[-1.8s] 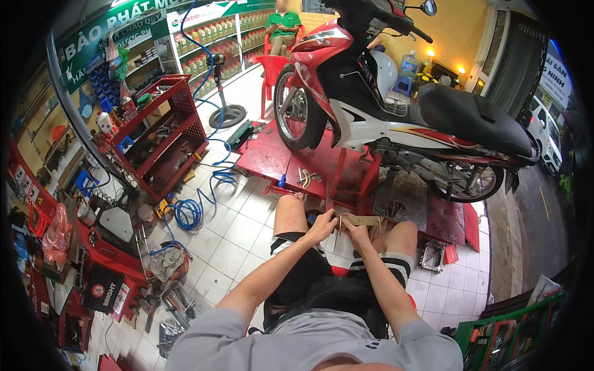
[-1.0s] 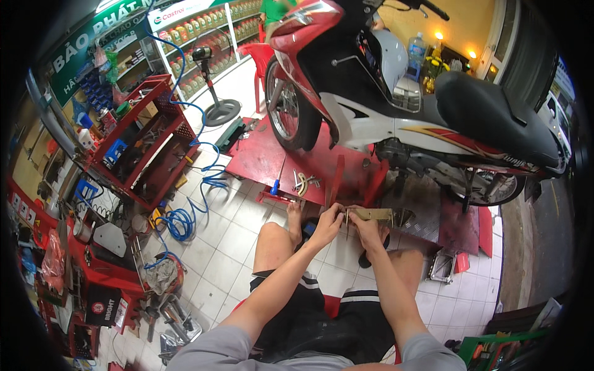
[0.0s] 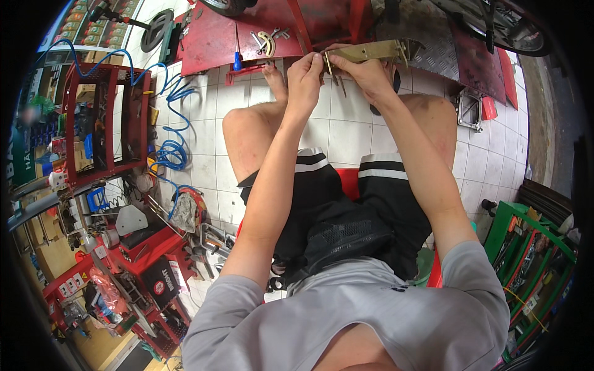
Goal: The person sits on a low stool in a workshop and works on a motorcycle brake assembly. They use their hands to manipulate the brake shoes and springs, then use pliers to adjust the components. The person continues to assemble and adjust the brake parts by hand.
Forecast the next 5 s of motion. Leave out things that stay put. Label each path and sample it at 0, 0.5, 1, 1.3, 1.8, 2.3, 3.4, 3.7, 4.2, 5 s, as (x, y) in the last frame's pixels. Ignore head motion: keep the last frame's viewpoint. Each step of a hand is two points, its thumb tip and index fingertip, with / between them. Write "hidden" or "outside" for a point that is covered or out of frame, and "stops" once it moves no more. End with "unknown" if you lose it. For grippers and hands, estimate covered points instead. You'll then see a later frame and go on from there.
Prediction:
brass-coloured metal bracket assembly: (367, 52) (367, 52) (374, 55) (373, 57) (371, 56) (373, 56) (352, 68) (348, 71) (339, 85) (326, 96)
left hand: (319, 54)/(325, 66) (323, 55)/(325, 65) (331, 58)/(329, 63) (333, 62)/(332, 60) (329, 57)/(330, 63) (334, 64)/(329, 58) (318, 59)/(313, 52) (316, 60)/(312, 52) (320, 62)/(319, 55) (334, 74)/(337, 61)
right hand: (332, 58)/(329, 49) (336, 54)/(333, 48) (343, 57)/(341, 50) (343, 61)/(340, 51) (340, 63)/(338, 51) (342, 61)/(341, 47) (336, 62)/(329, 49) (334, 69)/(321, 70) (363, 113)/(365, 127) (343, 77)/(340, 58)

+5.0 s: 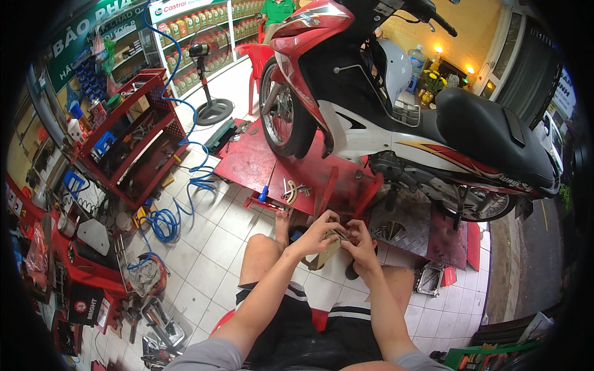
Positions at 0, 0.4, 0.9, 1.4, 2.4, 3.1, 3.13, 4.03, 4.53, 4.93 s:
brass-coloured metal bracket assembly: (326, 251) (329, 245) (331, 241) (333, 235) (328, 232) (334, 235) (335, 236) (326, 232) stops
left hand: (338, 238)/(344, 230) (340, 225)/(337, 218) (337, 230)/(339, 226) (337, 231)/(339, 225) (330, 229)/(330, 227) (337, 232)/(335, 229) (337, 232)/(334, 229) (328, 230)/(327, 229) stops

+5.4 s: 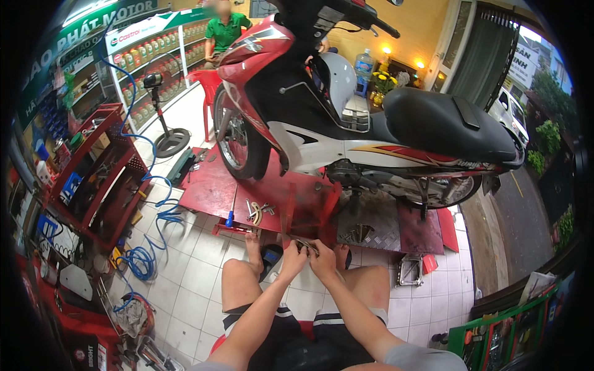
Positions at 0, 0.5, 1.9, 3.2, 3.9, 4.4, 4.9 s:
brass-coloured metal bracket assembly: (305, 249) (304, 250) hidden (307, 262) stops
left hand: (303, 246)/(301, 245) (305, 246)/(302, 245) (300, 245)/(297, 243) (301, 249)/(302, 239) (299, 245)/(300, 238) (295, 247)/(299, 243) (349, 192)/(346, 155)
right hand: (310, 248)/(310, 244) (311, 248)/(312, 243) (311, 248)/(313, 241) (325, 249)/(323, 241) (326, 249)/(324, 241) (323, 251)/(322, 242) (321, 251)/(322, 242)

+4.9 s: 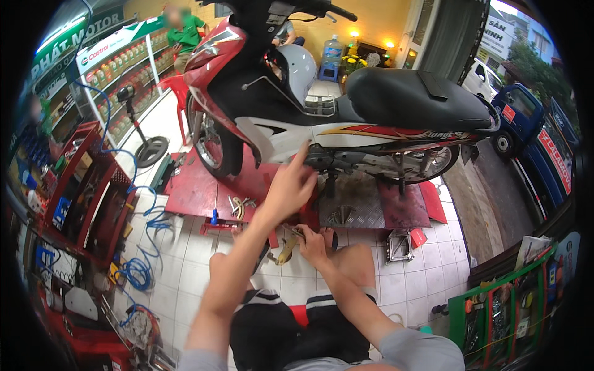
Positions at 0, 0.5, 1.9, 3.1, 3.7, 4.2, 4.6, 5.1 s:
brass-coloured metal bracket assembly: (289, 248) (290, 244) (294, 243) (292, 243) (308, 250) (305, 246) (286, 257) (284, 247)
curved brass metal strip: hidden hidden hidden hidden hidden hidden (291, 266) (298, 251)
left hand: (313, 174)/(305, 139) outside (311, 168)/(308, 165) (293, 247)/(290, 235) (292, 246)/(292, 237) (287, 248)/(283, 247) (296, 254)/(292, 254) (294, 235)/(290, 243)
right hand: (301, 235)/(300, 227) (304, 232)/(303, 223) (312, 231)/(311, 224) (298, 238)/(298, 232) (306, 230)/(302, 232) (310, 227)/(307, 227) (294, 227)/(293, 225) (309, 212)/(308, 210)

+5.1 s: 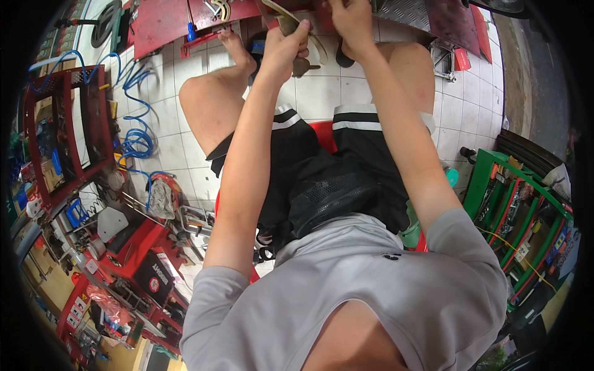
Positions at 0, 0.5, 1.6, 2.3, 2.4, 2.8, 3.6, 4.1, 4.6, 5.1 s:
brass-coloured metal bracket assembly: (293, 42) (249, 40) (264, 42) (270, 38) (269, 37) (281, 32) (265, 38) (260, 35) (213, 40) (218, 38)
curved brass metal strip: (317, 46) (268, 37) hidden hidden hidden hidden (307, 5) (331, 40) (242, 1) outside
left hand: (308, 22)/(302, 35) (260, 23)/(263, 29) (284, 33)/(286, 40) (288, 31)/(292, 41) (287, 30)/(290, 40) (298, 26)/(297, 37) (257, 13)/(265, 19) (260, 16)/(263, 19) (217, 25)/(221, 25) (200, 37)/(218, 34)
right hand: outside outside (346, 88)/(350, 86) (347, 17)/(353, 15) (349, 14)/(352, 15) outside outside/(295, 8) (320, 37)/(314, 38) outside outside

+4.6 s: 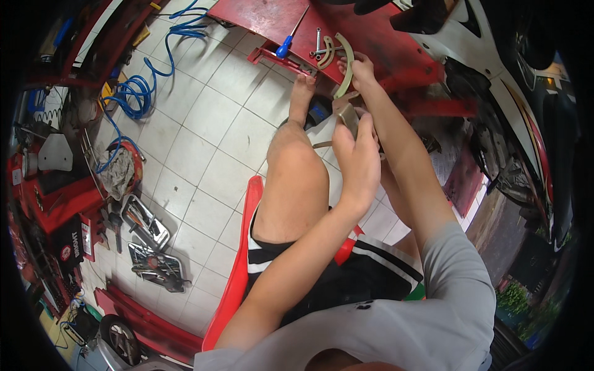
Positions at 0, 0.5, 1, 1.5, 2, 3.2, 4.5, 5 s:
brass-coloured metal bracket assembly: (351, 121) (364, 132) (377, 146) (383, 141) (384, 152) (412, 182) (401, 167) (464, 151)
curved brass metal strip: (349, 65) (354, 55) (343, 54) stops
left hand: (371, 115)/(371, 117) (350, 110)/(364, 124) (357, 97)/(374, 103) (375, 125)/(373, 129) (379, 149)/(374, 147) unknown
right hand: (349, 62)/(350, 53) (346, 53)/(343, 53) (405, 173)/(386, 169) (392, 167)/(387, 158) (381, 155)/(379, 154) (405, 182)/(400, 183) (406, 178)/(414, 163) (458, 188)/(477, 177)

